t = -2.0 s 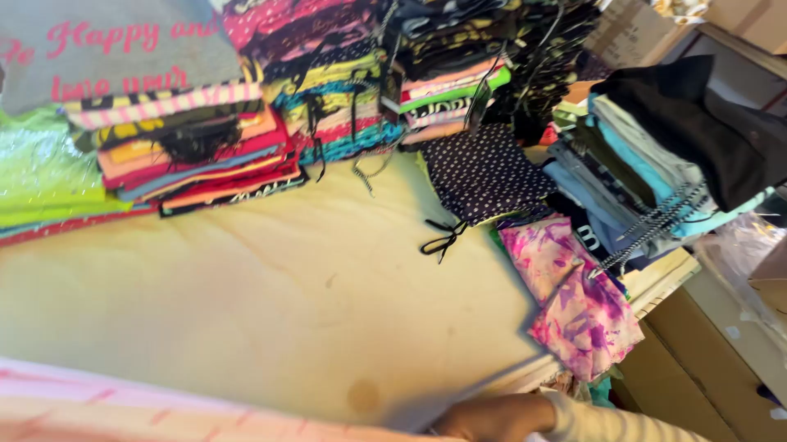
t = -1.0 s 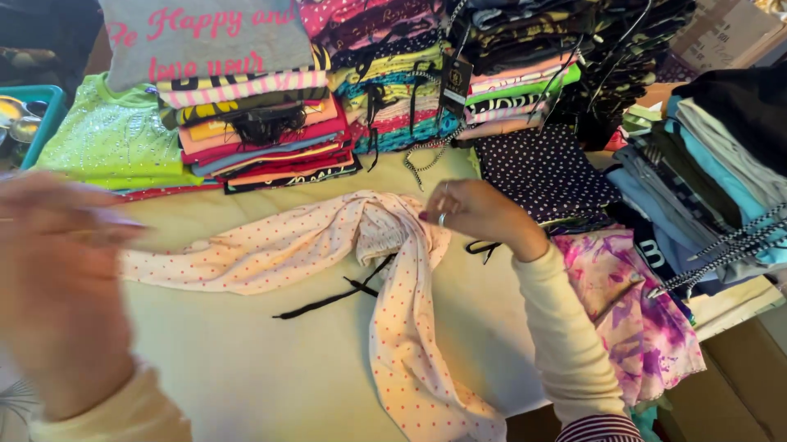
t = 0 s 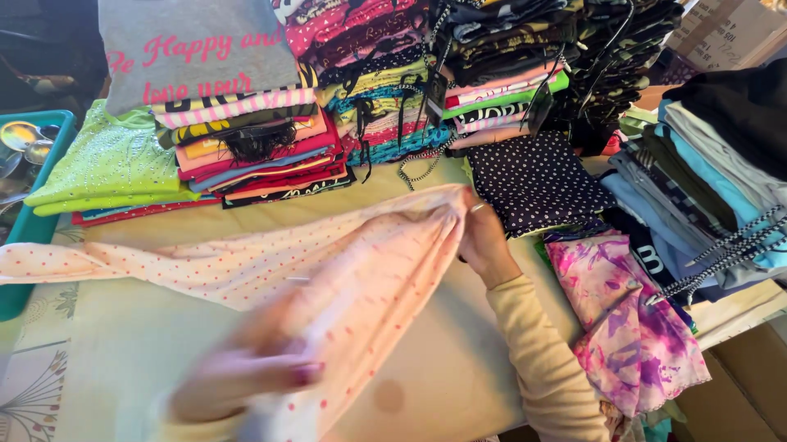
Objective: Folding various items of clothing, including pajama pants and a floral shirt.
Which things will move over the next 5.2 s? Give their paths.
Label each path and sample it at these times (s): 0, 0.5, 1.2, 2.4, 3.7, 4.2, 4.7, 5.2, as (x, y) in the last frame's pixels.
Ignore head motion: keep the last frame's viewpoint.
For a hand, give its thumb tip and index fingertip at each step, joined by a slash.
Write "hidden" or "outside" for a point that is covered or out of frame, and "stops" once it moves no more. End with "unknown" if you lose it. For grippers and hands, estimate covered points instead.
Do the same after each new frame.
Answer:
pale pink polka-dot pajama pants: (344, 276) (277, 236) (263, 234) (247, 243) (241, 239) (236, 244) (231, 243) (229, 244)
right hand: (465, 193)/(445, 193) (426, 235)/(424, 218) (453, 221)/(453, 216) (421, 220)/(409, 214) (425, 252)/(422, 235) (383, 286)/(382, 278) (386, 276)/(385, 276) (424, 216)/(414, 226)

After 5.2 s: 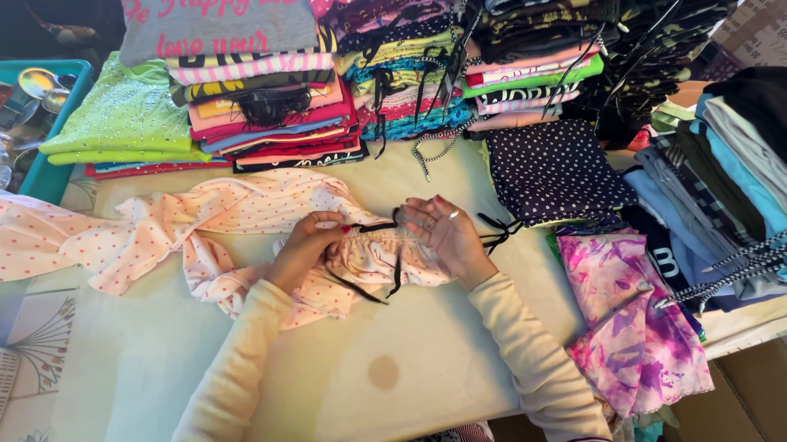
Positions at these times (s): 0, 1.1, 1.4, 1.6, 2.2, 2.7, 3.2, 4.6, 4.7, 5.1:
left hand: (338, 228)/(340, 225) (341, 217)/(342, 225) (327, 207)/(344, 205) (336, 213)/(352, 210) (359, 224)/(361, 223) (374, 237)/(382, 230) (378, 250)/(378, 230) (379, 245)/(369, 240) (380, 248)/(369, 242) (381, 251)/(376, 246)
right hand: (438, 200)/(427, 209) (428, 219)/(421, 216) (437, 211)/(432, 219) (417, 227)/(411, 228) (417, 224)/(413, 233) (401, 234)/(386, 224) (400, 251)/(386, 237) (393, 237)/(387, 234) (392, 237)/(388, 237) (396, 240)/(391, 240)

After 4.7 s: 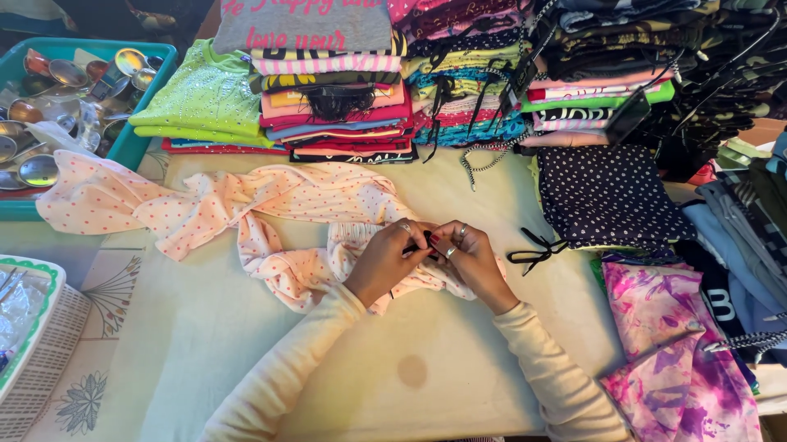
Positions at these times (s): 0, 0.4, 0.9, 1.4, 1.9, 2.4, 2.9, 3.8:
pale pink polka-dot pajama pants: (293, 200) (292, 202) (291, 197) (293, 199) (293, 200) (291, 199) (345, 250) (309, 205)
left hand: (426, 249)/(416, 242) (427, 253)/(423, 247) (412, 235)/(408, 235) (413, 233)/(426, 229) (377, 233)/(369, 230) (353, 243)/(330, 222) (362, 232)/(348, 217) (429, 240)/(426, 210)
right hand: (437, 239)/(433, 239) (440, 243)/(435, 242) (446, 253)/(443, 244) (433, 248)/(432, 236) (470, 254)/(465, 242) (474, 255)/(478, 240) (485, 224)/(480, 215) (446, 259)/(446, 223)

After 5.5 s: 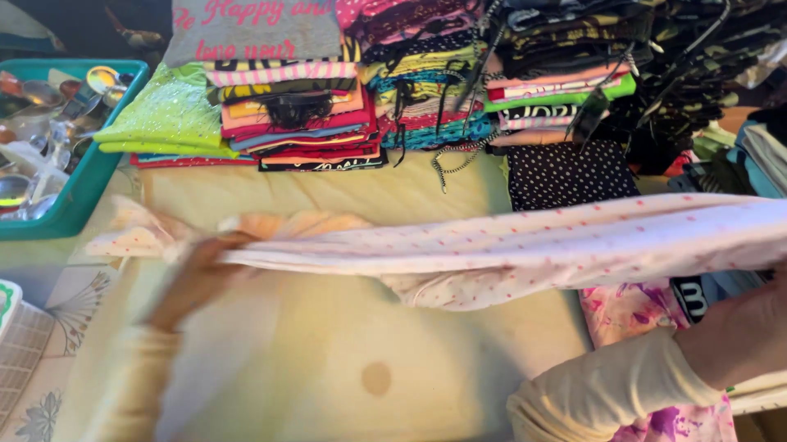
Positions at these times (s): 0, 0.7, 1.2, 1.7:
pale pink polka-dot pajama pants: (430, 252) (389, 263) (397, 281) (377, 280)
left hand: (246, 259)/(255, 246) (399, 356)/(392, 326) (327, 287)/(307, 263) (454, 279)/(457, 259)
right hand: outside/(766, 247) (655, 164)/(690, 161) (645, 175)/(676, 164) (653, 186)/(687, 175)

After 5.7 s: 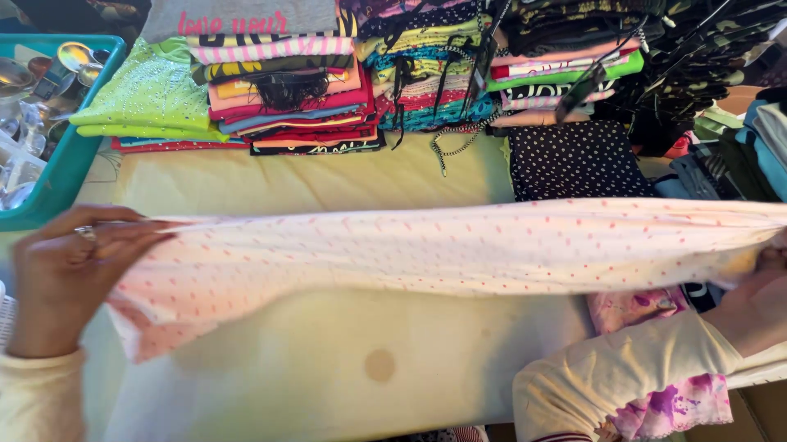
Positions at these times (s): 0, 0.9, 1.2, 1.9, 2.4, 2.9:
pale pink polka-dot pajama pants: (430, 249) (428, 271) (403, 270) (420, 272) (465, 256) (464, 281)
left hand: (155, 247)/(148, 242) (135, 224)/(138, 215) (319, 206)/(316, 196) (352, 243)/(355, 235) (333, 222)/(338, 217) (337, 274)/(342, 264)

